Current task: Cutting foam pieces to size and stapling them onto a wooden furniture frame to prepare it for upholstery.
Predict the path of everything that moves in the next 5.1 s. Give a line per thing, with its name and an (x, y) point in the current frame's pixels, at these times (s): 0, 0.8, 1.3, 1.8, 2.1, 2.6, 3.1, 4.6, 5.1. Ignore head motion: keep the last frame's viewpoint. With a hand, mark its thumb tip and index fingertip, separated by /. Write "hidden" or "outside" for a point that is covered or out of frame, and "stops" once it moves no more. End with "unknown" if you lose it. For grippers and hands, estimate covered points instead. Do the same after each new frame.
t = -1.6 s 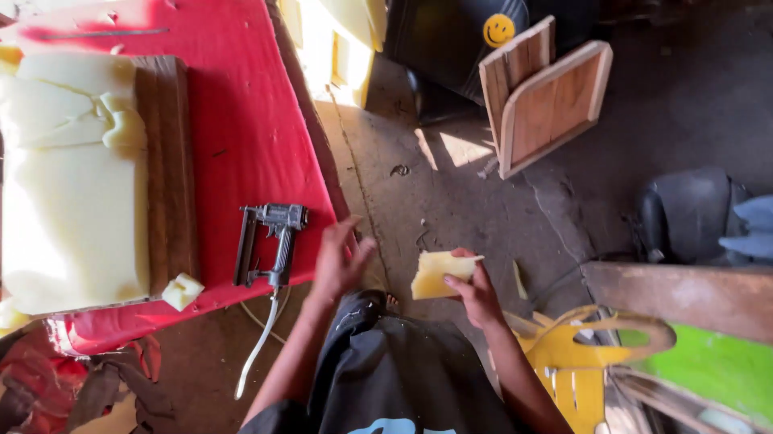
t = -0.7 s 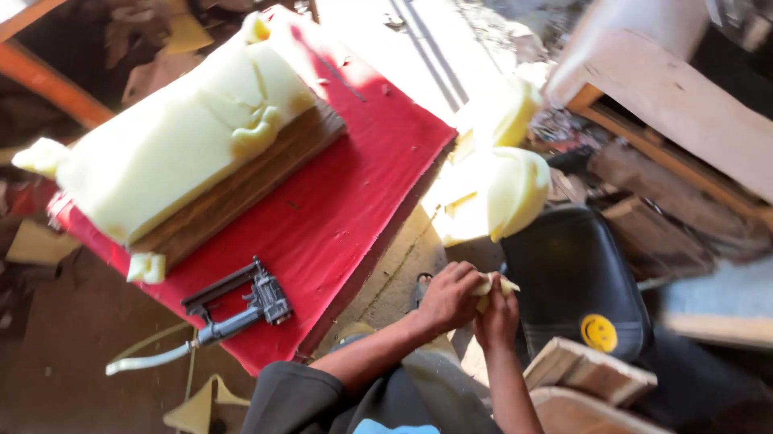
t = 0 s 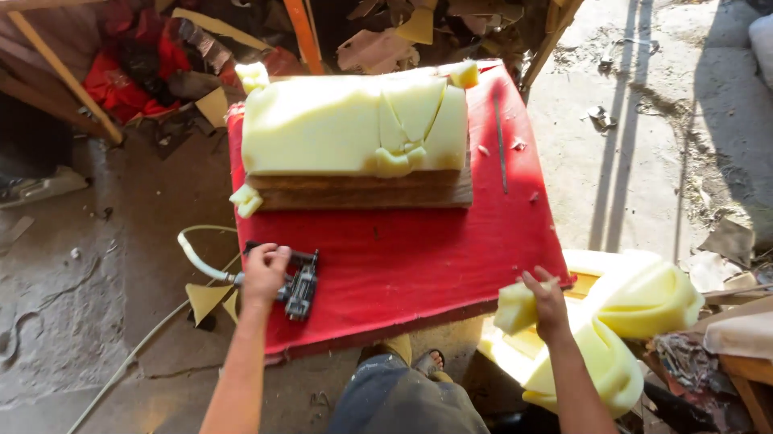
pneumatic staple gun: (290, 280) (290, 280) (290, 280) (290, 280) (290, 280) (290, 280) (287, 292) (589, 303) (530, 325)
foam-padded wooden frame: (356, 139) (354, 138) (469, 205) (482, 226) (482, 226) (482, 226) (482, 226) (482, 226) (475, 234)
small yellow foam piece: (517, 307) (474, 180) (592, 296) (599, 292) (542, 272) (524, 303) (607, 330) (587, 306) (574, 302)
left hand: (284, 248)/(274, 246) (247, 147)/(252, 168) (361, 186)/(352, 195) (468, 256)/(450, 243) (532, 278)/(525, 256) (331, 288)/(327, 258) (293, 319)/(291, 284) (597, 320)/(588, 314) (545, 347)/(527, 324)
right hand: (525, 275)/(528, 271) (459, 144)/(474, 167) (574, 252)/(577, 269) (608, 254)/(610, 265) (544, 270)/(545, 256) (535, 304)/(544, 293) (616, 333)/(623, 327) (603, 301)/(592, 300) (592, 280)/(574, 288)

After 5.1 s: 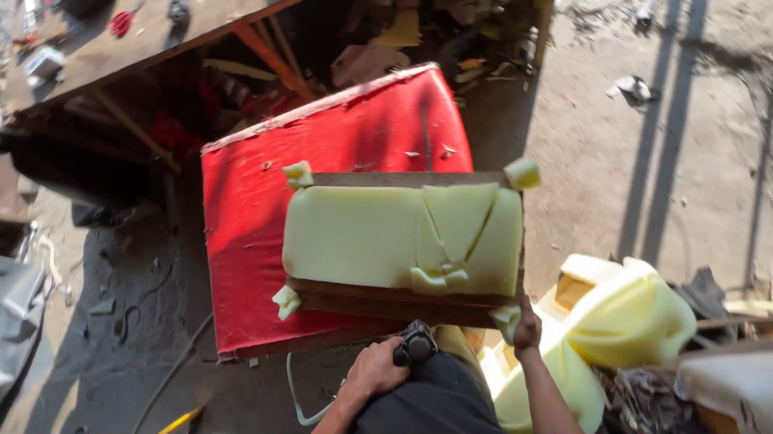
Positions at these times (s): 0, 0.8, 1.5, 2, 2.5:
pneumatic staple gun: (411, 346) (320, 398) outside (178, 393) (138, 346)
foam-padded wooden frame: (405, 247) (420, 243) (391, 238) stops
left hand: (406, 370)/(408, 345) (328, 414)/(323, 397) outside unknown
right hand: (525, 295)/(512, 303) (513, 305)/(544, 319) (252, 312)/(261, 290) (136, 326)/(142, 313) (183, 295)/(198, 295)

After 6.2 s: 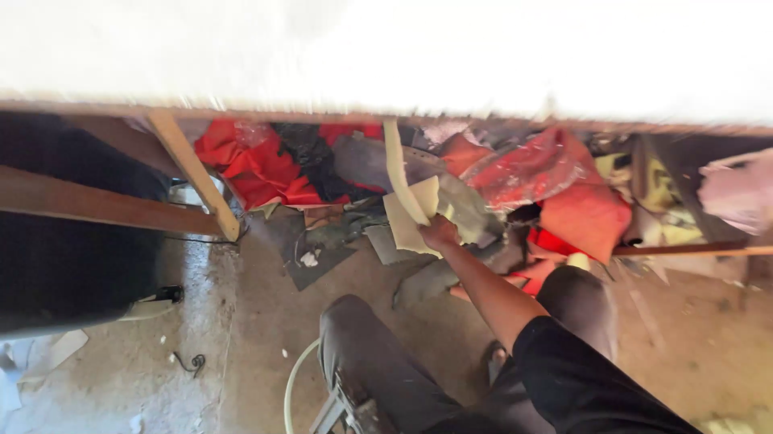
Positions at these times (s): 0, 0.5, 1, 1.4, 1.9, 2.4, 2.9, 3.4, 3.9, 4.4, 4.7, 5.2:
pneumatic staple gun: hidden (358, 426) outside outside outside stops
long yellow foam strip: (399, 175) outside hidden hidden hidden hidden hidden hidden hidden hidden hidden hidden
flat pale foam sheet: (413, 219) outside hidden hidden hidden hidden hidden hidden hidden hidden hidden hidden
right hand: (417, 226)/(430, 220) outside/(645, 415) unknown

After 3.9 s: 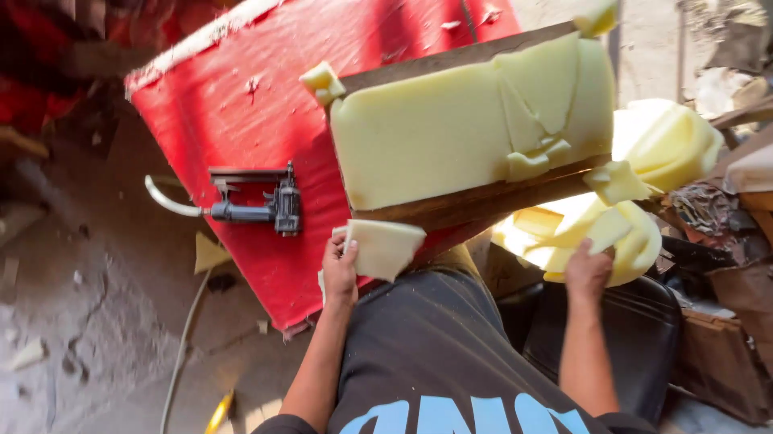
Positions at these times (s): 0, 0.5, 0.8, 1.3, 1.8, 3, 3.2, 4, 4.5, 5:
pneumatic staple gun: (258, 200) (258, 200) (258, 200) (258, 200) (258, 200) (353, 249) (366, 253) (421, 246) (299, 224) (287, 255)
long yellow foam strip: (600, 231) (465, 279) (444, 280) (424, 287) (406, 273) (394, 280) (396, 277) (430, 282) (645, 285) (512, 188)
flat pale foam sheet: (385, 247) (408, 234) (409, 229) (405, 242) (408, 226) (392, 226) (390, 223) (399, 226) stops
left hand: (355, 239)/(351, 234) (385, 248)/(379, 244) (372, 241)/(361, 234) (386, 254)/(389, 239) (333, 238)/(333, 216) (362, 263)/(357, 272) (373, 272)/(368, 281) (429, 264)/(418, 271) (313, 244)/(311, 248) (301, 271)/(297, 274)
right hand: (580, 239)/(600, 232) (444, 264)/(446, 256) (416, 241)/(418, 236) (419, 262)/(447, 233) (406, 243)/(407, 248) (389, 241)/(394, 241) (396, 234)/(400, 244) (434, 267)/(436, 254) (636, 324)/(644, 310) (514, 271)/(518, 244)

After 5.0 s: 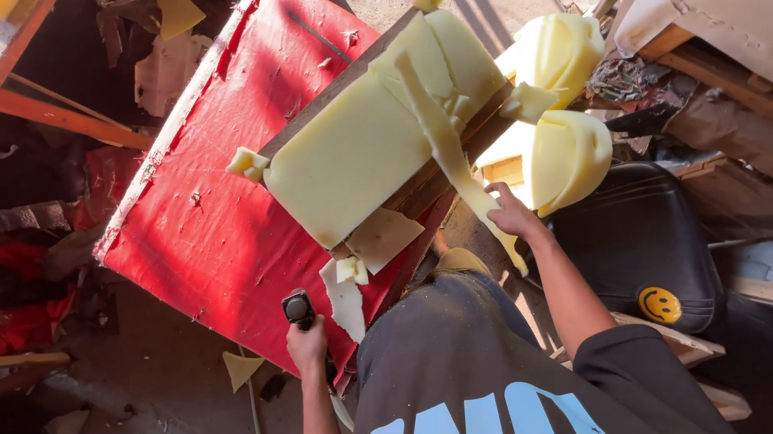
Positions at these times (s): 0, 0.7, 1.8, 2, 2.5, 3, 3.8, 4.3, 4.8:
pneumatic staple gun: (300, 313) (324, 306) (424, 291) (421, 289) (413, 292) (425, 254) (426, 221) (458, 190) (477, 173)
long yellow foam strip: (449, 151) (439, 133) (462, 138) (468, 145) (461, 186) (469, 181) (450, 201) (453, 199) (473, 171)
left hand: (318, 321)/(317, 326) (344, 309)/(326, 312) (444, 292)/(441, 299) (440, 291)/(428, 296) (433, 294)/(423, 301) (439, 271)/(432, 274) (435, 244)/(437, 250) (460, 221)/(462, 225) (481, 205)/(477, 208)
right hand: (494, 216)/(484, 193) (457, 161)/(453, 149) (473, 164)/(456, 130) (445, 166)/(436, 153) (442, 196)/(437, 194) (431, 207)/(427, 199) (457, 199)/(458, 186) (456, 200)/(457, 183) (486, 159)/(496, 150)

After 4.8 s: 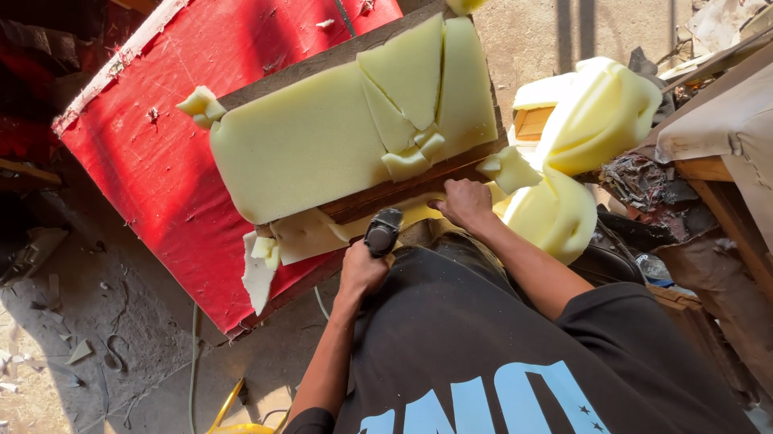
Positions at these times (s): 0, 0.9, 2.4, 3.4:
pneumatic staple gun: (382, 234) (440, 213) (419, 174) (427, 186)
long yellow foam strip: (417, 210) (411, 211) (447, 200) (377, 227)
left hand: (385, 258)/(383, 257) (435, 234)/(431, 229) (423, 197)/(410, 168) (482, 200)/(439, 179)
right hand: (433, 206)/(451, 199) (469, 201)/(483, 190) (492, 198)/(505, 190) (485, 197)/(487, 189)

